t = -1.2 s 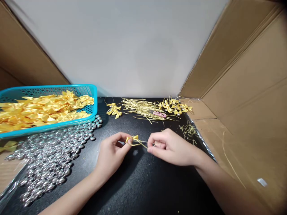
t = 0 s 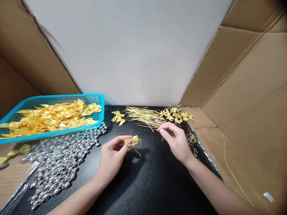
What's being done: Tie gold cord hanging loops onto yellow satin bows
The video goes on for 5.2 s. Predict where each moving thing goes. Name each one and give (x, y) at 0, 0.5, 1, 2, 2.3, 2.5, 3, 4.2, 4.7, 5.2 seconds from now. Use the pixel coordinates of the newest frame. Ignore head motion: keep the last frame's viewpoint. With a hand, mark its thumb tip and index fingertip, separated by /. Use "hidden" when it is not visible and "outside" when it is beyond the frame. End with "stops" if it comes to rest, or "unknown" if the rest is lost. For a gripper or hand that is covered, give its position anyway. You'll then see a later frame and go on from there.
yellow satin bow with silver bell: (132, 140) (137, 145) (135, 142) (130, 138) (129, 137) (133, 141) (137, 143) (138, 147) (139, 146) (139, 144)
gold cord: (136, 148) (138, 156) (143, 148) (138, 144) (138, 145) (142, 150) (143, 158) (144, 157) (143, 154) (144, 154)
left hand: (133, 140)/(133, 140) (135, 151)/(140, 147) (131, 148)/(137, 144) (128, 142)/(131, 140) (125, 145)/(131, 143) (128, 150)/(134, 148) (132, 151)/(137, 149) (133, 152)/(138, 150) (134, 154)/(139, 153) (135, 153)/(141, 151)
right hand: (160, 130)/(158, 133) (141, 154)/(141, 150) (145, 151)/(143, 156) (164, 136)/(158, 138) (129, 165)/(128, 159) (135, 157)/(133, 150) (151, 156)/(141, 160) (154, 152)/(141, 162) (155, 147)/(141, 152) (154, 147)/(136, 148)

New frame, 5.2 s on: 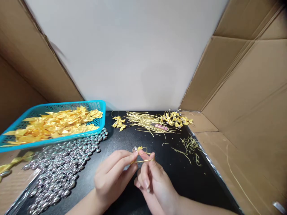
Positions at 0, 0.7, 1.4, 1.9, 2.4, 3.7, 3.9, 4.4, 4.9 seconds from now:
yellow satin bow with silver bell: (138, 150) (138, 152) (129, 145) (141, 155) (141, 159) (142, 156) (143, 155) (144, 157) (145, 160)
gold cord: (143, 160) (146, 160) (135, 146) (143, 166) (145, 166) (144, 166) (144, 164) (148, 148) (154, 142)
left hand: (134, 158)/(140, 156) (139, 166)/(142, 162) (126, 149)/(129, 148) (143, 155)/(143, 159) (143, 158)/(145, 163) (140, 157)/(136, 155) (140, 158)/(137, 156) (140, 160)/(136, 158) (143, 161)/(138, 161)
right hand: (153, 152)/(136, 154) (154, 150)/(141, 158) (127, 180)/(130, 187) (142, 149)/(139, 148) (141, 155)/(142, 154) (143, 148)/(144, 148) (145, 146)/(145, 146) (154, 134)/(156, 135) (165, 123)/(167, 124)

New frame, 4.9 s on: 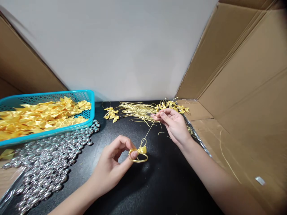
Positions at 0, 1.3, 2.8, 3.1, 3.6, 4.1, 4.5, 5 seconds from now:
yellow satin bow with silver bell: (139, 151) (142, 157) (147, 169) (145, 162) (141, 154) (139, 153) stops
gold cord: (148, 133) (155, 134) (163, 141) (160, 138) (149, 145) (138, 159) stops
left hand: (136, 152)/(131, 152) (140, 156)/(134, 157) (145, 168)/(142, 169) (144, 162)/(141, 162) (140, 155)/(137, 156) (140, 154)/(138, 156) (139, 153)/(137, 156) (137, 153)/(136, 157)
right hand: (160, 112)/(162, 113) (173, 101)/(176, 104) (179, 98)/(181, 102) (174, 102)/(175, 105) (146, 133)/(142, 130) (142, 155)/(140, 152) stops

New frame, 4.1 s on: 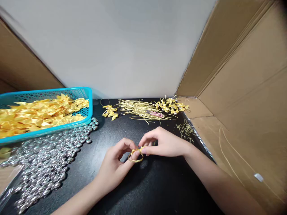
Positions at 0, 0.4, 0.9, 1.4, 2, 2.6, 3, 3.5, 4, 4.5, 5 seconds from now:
yellow satin bow with silver bell: (138, 151) (137, 152) (137, 152) (137, 152) (137, 151) (141, 153) (142, 155) (142, 155) (144, 157) (143, 157) (142, 154)
gold cord: (137, 158) (136, 158) (136, 158) (138, 155) (138, 156) (140, 164) (141, 164) (141, 148) (144, 145) (142, 144) (149, 143)
left hand: (139, 153)/(136, 154) (138, 151)/(136, 155) (136, 151)/(135, 155) (134, 153)/(138, 154) (139, 153)/(138, 154) (140, 155)/(138, 158) (142, 156)/(139, 158) (141, 157)/(139, 159) (143, 158)/(144, 162) (142, 160)/(142, 158) (140, 155)/(141, 159)
right hand: (141, 154)/(138, 151) (139, 154)/(137, 151) (140, 154)/(138, 150) (141, 152)/(141, 149) (141, 151)/(141, 150) (143, 147)/(144, 151) (142, 143)/(144, 148) (142, 140)/(144, 145) (144, 137)/(145, 140) (145, 137)/(146, 141) (150, 149)/(153, 151)

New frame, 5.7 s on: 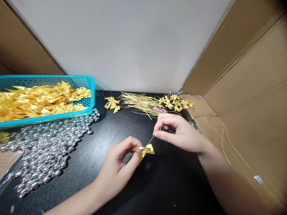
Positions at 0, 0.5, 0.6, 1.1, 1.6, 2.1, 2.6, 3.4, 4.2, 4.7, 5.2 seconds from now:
yellow satin bow with silver bell: (145, 150) (145, 147) (143, 145) (140, 144) (137, 142) (137, 141) (136, 141) (136, 140) (137, 142) (134, 142) (131, 135)
gold cord: (152, 139) (154, 136) (153, 138) (146, 138) (138, 135) (141, 134) (140, 134) (140, 134) (141, 138) (139, 137) (136, 144)
left hand: (141, 149)/(142, 156) (142, 149)/(141, 155) (141, 147)/(139, 153) (138, 147)/(137, 152) (135, 144)/(136, 149) (137, 146)/(137, 149) (137, 144)/(138, 148) (136, 143)/(134, 147) (136, 144)/(134, 146) (132, 144)/(131, 146) (130, 139)/(127, 141)
right hand: (154, 134)/(156, 138) (159, 126)/(158, 125) (155, 139)/(156, 142) (147, 142)/(146, 146) (142, 142)/(141, 146) (142, 139)/(142, 142) (141, 140)/(142, 143) (140, 142)/(141, 143) (142, 142)/(142, 144) (140, 143)/(140, 144) (143, 143)/(140, 146)

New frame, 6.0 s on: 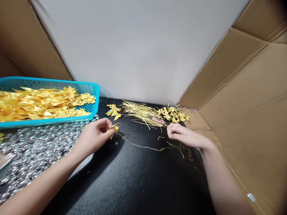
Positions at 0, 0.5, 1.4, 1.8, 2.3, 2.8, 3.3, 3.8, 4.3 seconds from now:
yellow satin bow with silver bell: (113, 130) (130, 149) (133, 133) (137, 139) (139, 143) (141, 146) (139, 157) (140, 161) (143, 164)
gold cord: (141, 146) (149, 147) (150, 146) (155, 147) (155, 149) (150, 152) (153, 149) (156, 150) (153, 150)
pink thread snips: (157, 120) (156, 118) (145, 177) (137, 161) (143, 163) (173, 153) (178, 148) (167, 143) (156, 159)
left hand: (114, 131)/(111, 132) (134, 144)/(134, 151) (129, 138)/(136, 136) (140, 141)/(141, 144) (141, 141)/(144, 145) (140, 146)/(147, 146) (142, 153)/(144, 160) (141, 160)/(147, 160) (144, 162)/(152, 166)
right hand: (169, 134)/(170, 140) (154, 120)/(155, 120) (148, 162)/(127, 185) (141, 157)/(124, 167) (139, 169)/(128, 170) (161, 149)/(155, 153) (162, 141)/(157, 141) (168, 145)/(168, 155) (156, 168)/(159, 166)

